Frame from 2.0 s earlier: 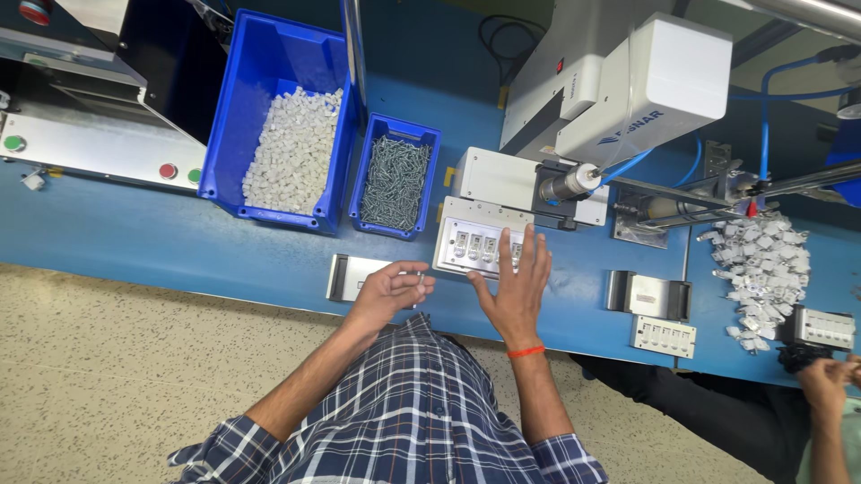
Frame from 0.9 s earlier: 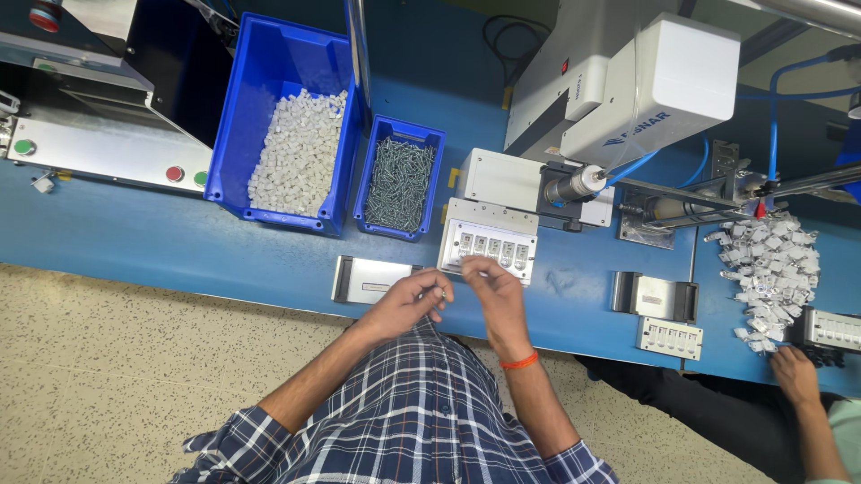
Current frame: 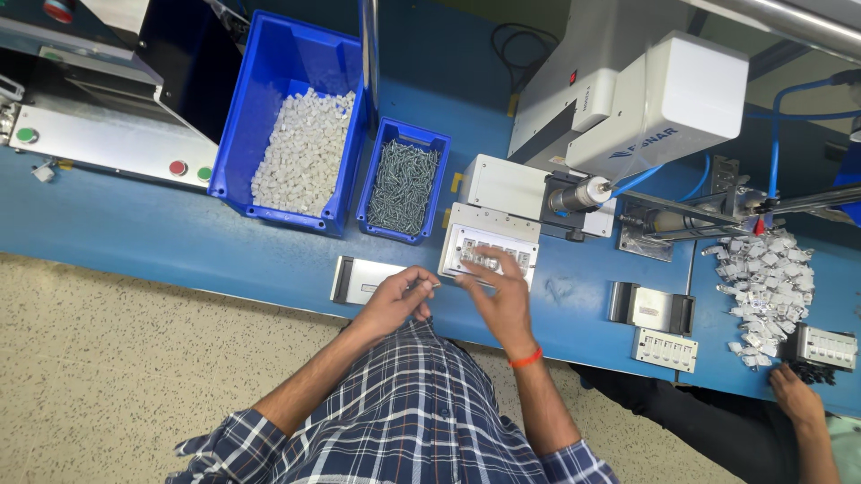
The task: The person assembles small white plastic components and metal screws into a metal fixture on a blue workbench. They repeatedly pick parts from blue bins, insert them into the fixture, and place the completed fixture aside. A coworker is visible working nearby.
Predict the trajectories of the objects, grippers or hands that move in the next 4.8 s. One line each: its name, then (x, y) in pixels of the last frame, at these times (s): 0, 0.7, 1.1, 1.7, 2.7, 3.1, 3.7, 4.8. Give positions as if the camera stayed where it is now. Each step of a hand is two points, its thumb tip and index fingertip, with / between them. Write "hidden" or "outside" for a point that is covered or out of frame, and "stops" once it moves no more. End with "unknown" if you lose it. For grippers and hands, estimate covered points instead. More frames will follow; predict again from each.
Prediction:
five-slot metal fixture plate: (491, 257) (491, 257) (491, 257) (484, 249) (379, 281) (370, 282) stops
left hand: (429, 286)/(437, 288) (421, 281)/(423, 273) (414, 282)/(417, 275) (416, 283)/(419, 275) (324, 281)/(322, 272) (282, 206)/(281, 192) (331, 201)/(330, 186) (295, 179)/(302, 177)
right hand: (459, 281)/(462, 263) (473, 249)/(476, 243) (471, 244)/(474, 238) (471, 242)/(473, 236) (390, 305)/(383, 255) (378, 304)/(370, 261) (363, 303)/(370, 256) (379, 299)/(380, 278)

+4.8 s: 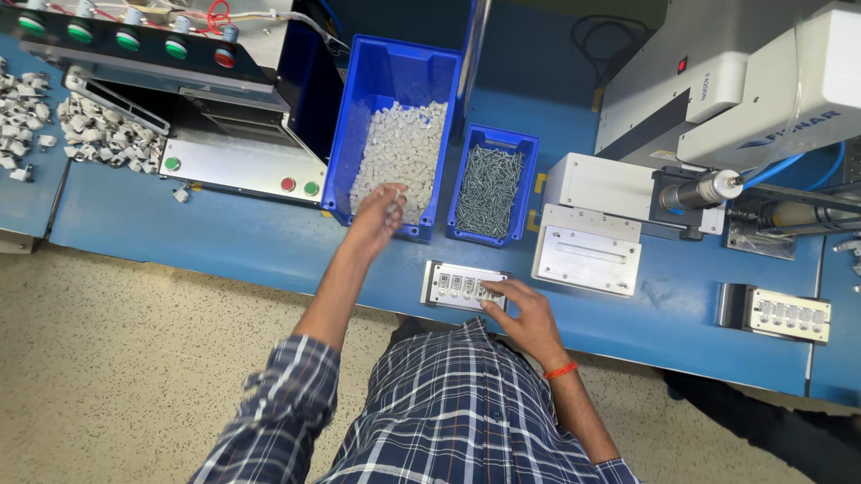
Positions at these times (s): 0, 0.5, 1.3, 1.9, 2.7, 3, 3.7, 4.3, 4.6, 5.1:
handful of small white plastic parts: (391, 210) (452, 301) (435, 294) (431, 308) (452, 310) (456, 310) (429, 308) (433, 306) (441, 307) (443, 307)
left hand: (395, 190)/(401, 188) (462, 291)/(472, 295) (449, 291)/(456, 289) (438, 293)/(450, 293) (459, 296)/(471, 294) (463, 293)/(474, 296) (437, 292)/(450, 294) (442, 294)/(451, 287) (453, 294)/(460, 287) (448, 296)/(460, 290)
right hand: (484, 305)/(484, 286) (466, 306)/(467, 283) (498, 298)/(497, 287) (496, 293)/(497, 288) (471, 307)/(472, 289) (471, 304)/(469, 290) (485, 289)/(487, 285) (481, 287)/(484, 281) (474, 287)/(474, 276) (481, 285)/(483, 278)

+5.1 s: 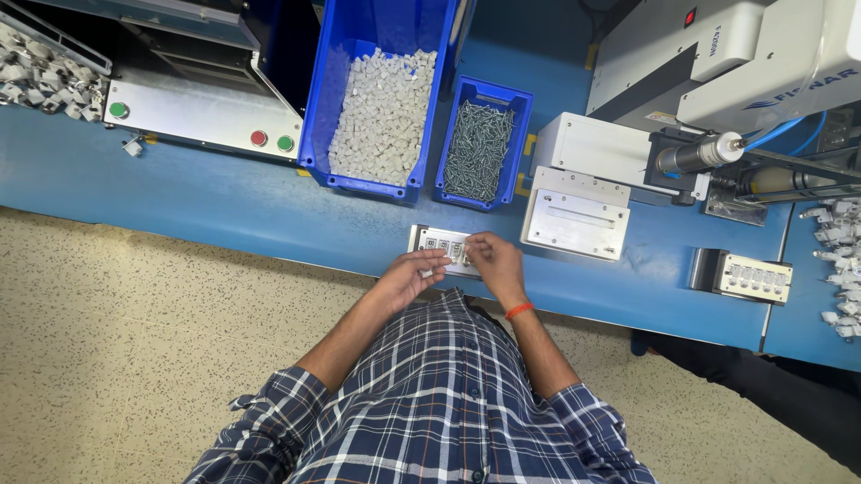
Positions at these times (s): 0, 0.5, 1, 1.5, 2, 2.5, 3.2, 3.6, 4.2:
handful of small white plastic parts: (426, 272) (415, 271) (411, 263) (424, 264) (414, 266) (405, 268) (415, 260) (375, 175) hidden
left hand: (432, 260)/(445, 254) (422, 254)/(432, 254) (418, 247)/(432, 243) (433, 252)/(437, 251) (418, 255)/(427, 250) (408, 251)/(418, 249) (420, 248)/(427, 244) (359, 157)/(378, 149) (376, 224)/(380, 218)
right hand: (467, 249)/(469, 242) (460, 248)/(462, 244) (457, 240)/(460, 234) (440, 255)/(438, 245) (453, 246)/(454, 240) (447, 247)/(449, 241) (425, 254)/(422, 242) (453, 254)/(454, 248) (435, 244)/(437, 239)

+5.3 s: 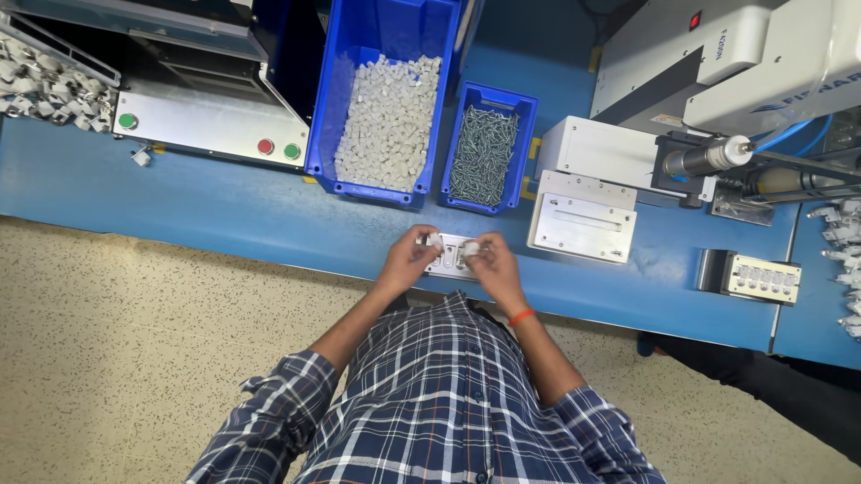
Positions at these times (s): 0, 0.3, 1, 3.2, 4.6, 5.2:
five-slot metal fixture plate: (457, 257) (460, 259) (472, 260) hidden (767, 341) (773, 341)
left hand: (438, 247)/(436, 234) (443, 237)/(445, 241) (451, 246)/(457, 242) (385, 226)/(372, 209) (423, 293)/(406, 214) (414, 290)/(402, 214)
right hand: (468, 258)/(475, 244) (474, 268)/(483, 253) (493, 266)/(499, 250) unknown

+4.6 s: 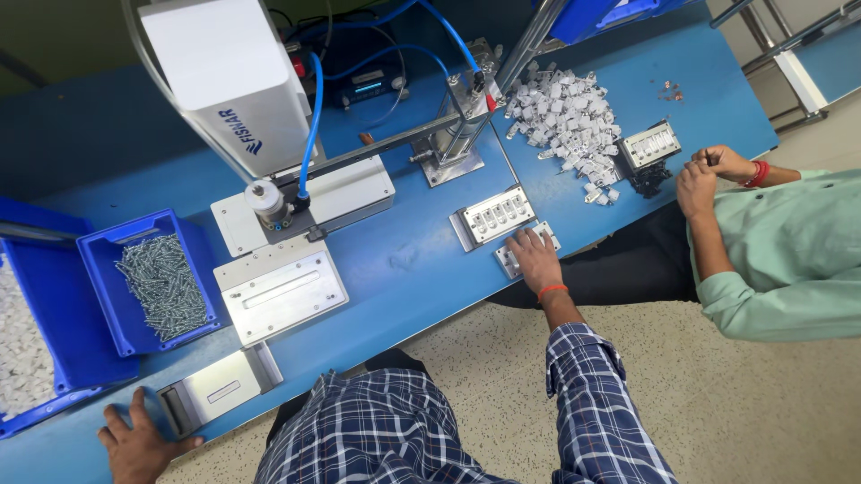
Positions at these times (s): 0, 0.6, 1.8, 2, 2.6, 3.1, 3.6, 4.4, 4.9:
five-slot metal fixture plate: (498, 214) (497, 218) (272, 304) (266, 305) (268, 301) (253, 299) stops
left hand: (210, 436)/(137, 381) (205, 438)/(137, 382) (200, 446)/(135, 392) (201, 443)/(135, 388) (198, 441)/(135, 387) (188, 433)/(119, 397) (171, 409)/(157, 394) (170, 292)/(176, 287) (154, 275)/(158, 265)
right hand: (524, 256)/(510, 238) (508, 232)/(491, 201) (293, 330)/(256, 281) (285, 339)/(254, 275) (294, 301)/(294, 260) (295, 103)/(289, 75) (343, 184)/(338, 163) (358, 340)/(362, 317) (354, 331)/(360, 309)

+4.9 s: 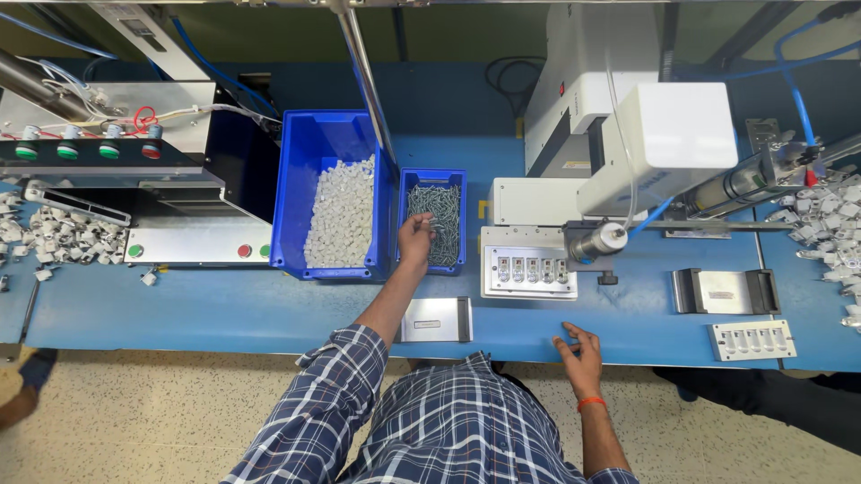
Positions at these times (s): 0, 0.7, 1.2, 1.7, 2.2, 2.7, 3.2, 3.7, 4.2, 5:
handful of metal screws: (421, 225) (430, 229) (431, 234) (431, 277) (470, 338) (464, 351) (447, 347) (468, 342) (495, 350) (532, 336)
small metal screw: hidden hidden hidden hidden hidden (478, 346) (560, 336) (628, 274) (615, 274) hidden
left hand: (428, 221)/(432, 215) (421, 212)/(438, 209) (429, 216)/(443, 210) (434, 251)/(447, 245) (482, 333)/(493, 321) (476, 342)/(494, 339) (455, 341)/(464, 340) (473, 340)/(481, 327) (503, 346)/(502, 330) (545, 331)/(552, 317)
right hand: (555, 340)/(564, 324) (556, 338)/(565, 323) (556, 338)/(565, 323) (551, 339)/(552, 335) (487, 344)/(482, 328) (480, 350)/(476, 340) (560, 342)/(565, 334) (630, 277)/(635, 268) (617, 276)/(617, 273) (567, 339)/(564, 325)

